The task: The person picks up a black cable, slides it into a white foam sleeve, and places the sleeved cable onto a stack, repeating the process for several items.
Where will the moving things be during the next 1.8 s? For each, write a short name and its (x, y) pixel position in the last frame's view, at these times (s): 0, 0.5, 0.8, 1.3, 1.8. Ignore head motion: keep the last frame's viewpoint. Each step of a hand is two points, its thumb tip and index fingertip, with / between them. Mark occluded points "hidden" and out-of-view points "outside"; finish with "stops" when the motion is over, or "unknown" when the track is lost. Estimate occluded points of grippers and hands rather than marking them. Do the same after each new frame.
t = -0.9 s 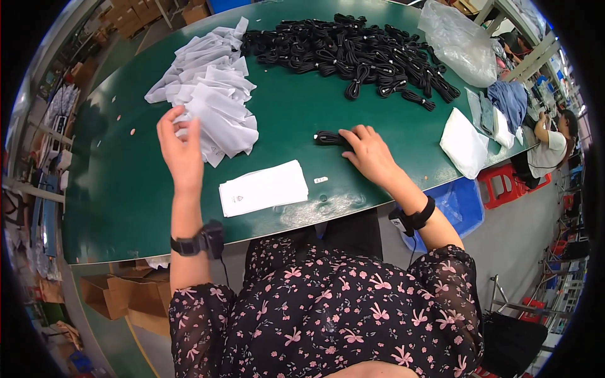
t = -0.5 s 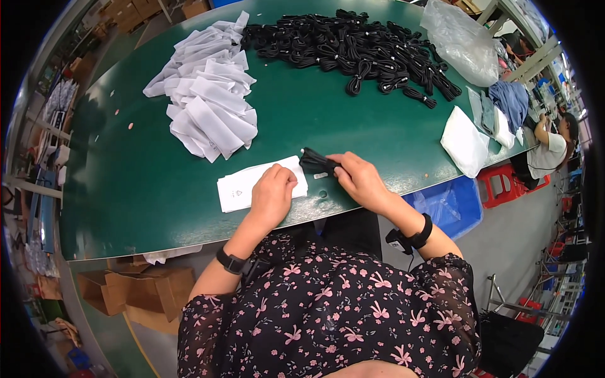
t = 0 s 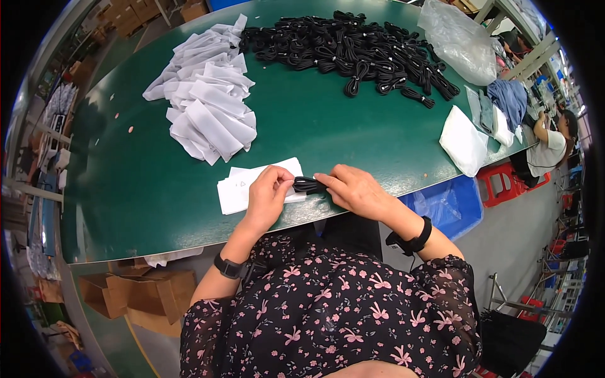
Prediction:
coiled black cable: (310, 185) (332, 170) (320, 171) (319, 187) (277, 156)
white foam sleeve: (265, 182) (262, 183) (262, 183) (270, 180) (280, 154)
left hand: (288, 181)/(287, 180) (282, 182)/(282, 181) (284, 181)/(284, 180) (295, 183)/(293, 181) (268, 130)/(278, 131)
right hand: (332, 187)/(320, 176) (331, 172)/(336, 157) (333, 180)/(336, 167) (315, 190)/(316, 173) (296, 164)/(294, 143)

